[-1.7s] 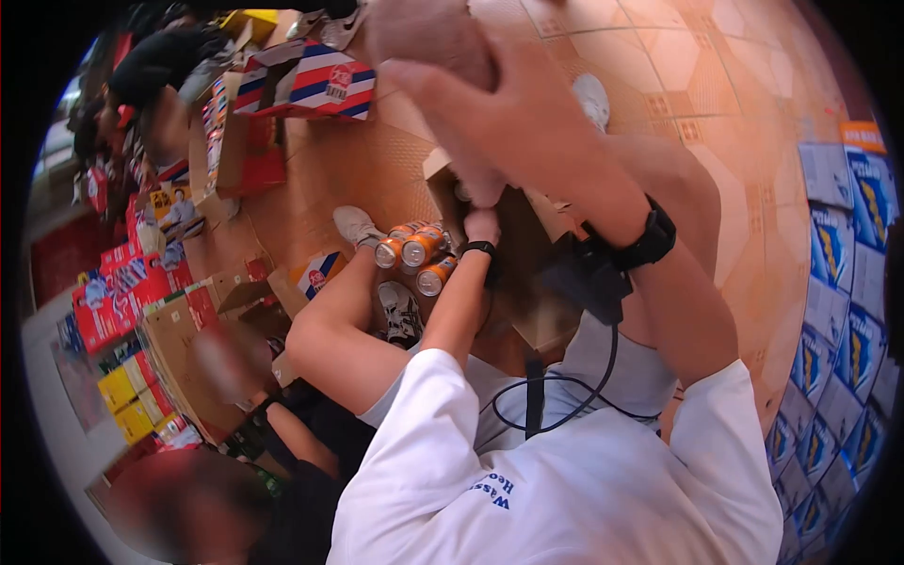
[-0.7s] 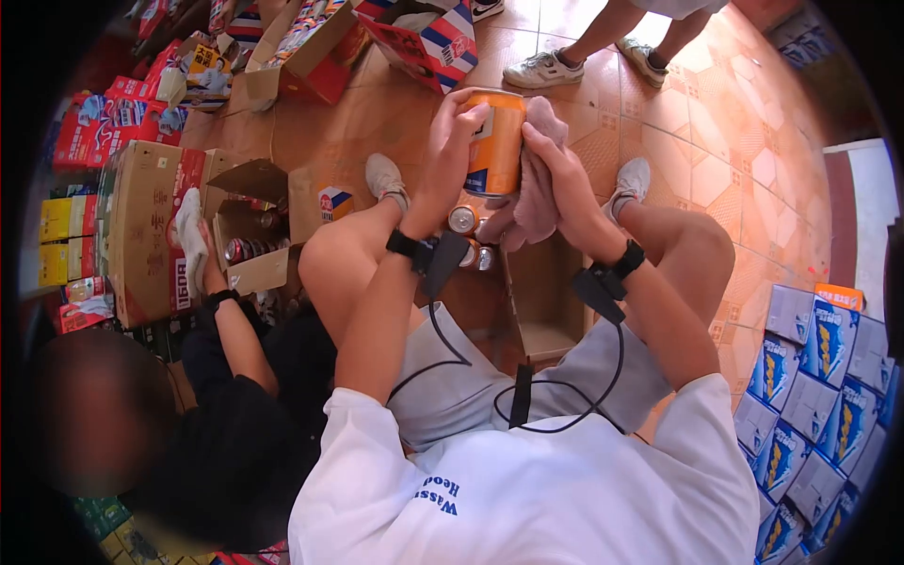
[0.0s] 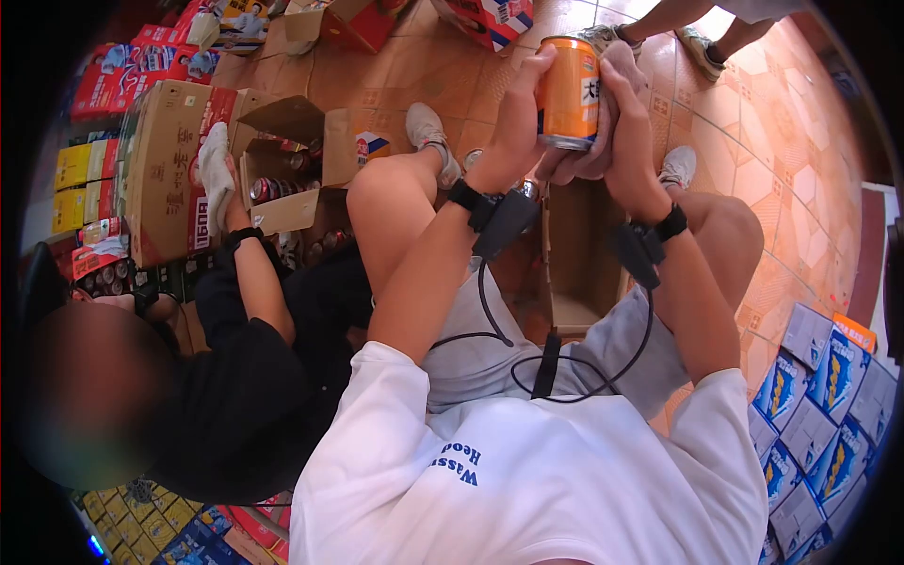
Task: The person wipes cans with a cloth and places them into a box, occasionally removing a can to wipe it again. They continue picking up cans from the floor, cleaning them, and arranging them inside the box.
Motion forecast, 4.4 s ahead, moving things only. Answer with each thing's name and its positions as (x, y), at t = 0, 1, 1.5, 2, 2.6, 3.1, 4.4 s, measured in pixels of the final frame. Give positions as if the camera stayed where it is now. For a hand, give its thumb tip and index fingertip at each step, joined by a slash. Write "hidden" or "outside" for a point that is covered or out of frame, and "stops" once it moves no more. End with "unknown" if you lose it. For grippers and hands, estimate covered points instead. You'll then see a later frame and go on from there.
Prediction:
pinkish-brown cloth: (605, 120) (598, 110) (646, 105) (666, 140) (673, 126) (663, 120) (681, 135)
orange drink can: (568, 93) (539, 105) (453, 198) (460, 196) (463, 196) (464, 197) hidden
left hand: (547, 50)/(574, 58) (547, 73)/(547, 79) (465, 186)/(436, 179) (480, 196)/(451, 188) (489, 192)/(459, 189) (488, 196)/(459, 194) (586, 183)/(556, 185)
right hand: (609, 65)/(582, 67) (593, 62)/(585, 73) (646, 52)/(635, 44) (675, 63)/(663, 58) (675, 63)/(659, 69) (664, 58)/(651, 54) (691, 59)/(676, 52)

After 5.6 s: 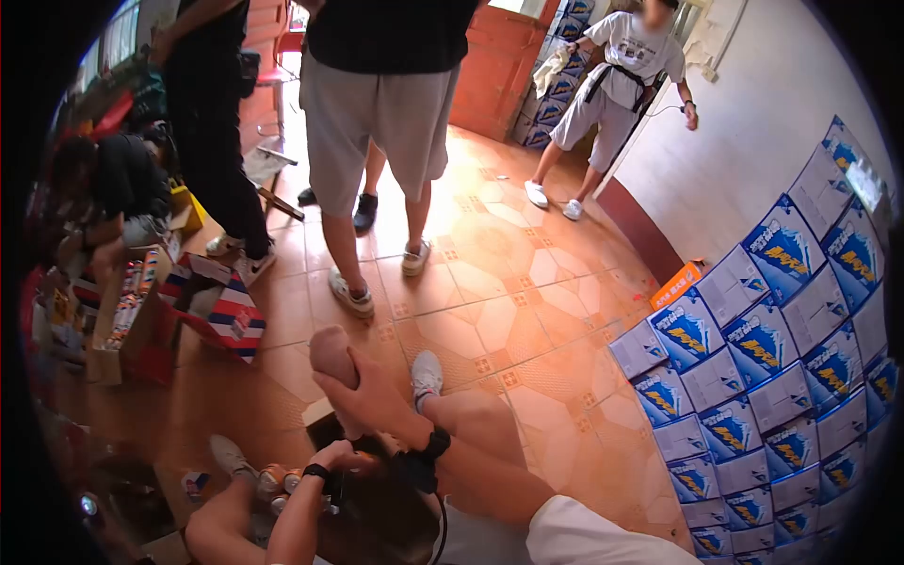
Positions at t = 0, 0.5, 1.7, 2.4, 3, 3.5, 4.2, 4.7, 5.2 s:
pinkish-brown cloth: (336, 370) (298, 412) (298, 425) (297, 436) (301, 434) (301, 434) (301, 437) (341, 396) (373, 368)
orange drink can: hidden (278, 439) (263, 486) (263, 481) stops
left hand: (373, 468)/(356, 470) (245, 398)/(262, 397) (275, 500)/(250, 476) (278, 495)/(245, 468) (282, 487)/(247, 463) (286, 486)/(252, 465) (289, 487)/(263, 471) (348, 455)/(328, 452) (363, 443)/(349, 428)
right hand: (323, 373)/(341, 356) (275, 410)/(282, 388) (269, 394)/(284, 396) (269, 388)/(279, 400) (271, 394)/(284, 406) (273, 393)/(285, 405) (269, 398)/(279, 408) (325, 330)/(325, 342) (372, 316)/(363, 327)

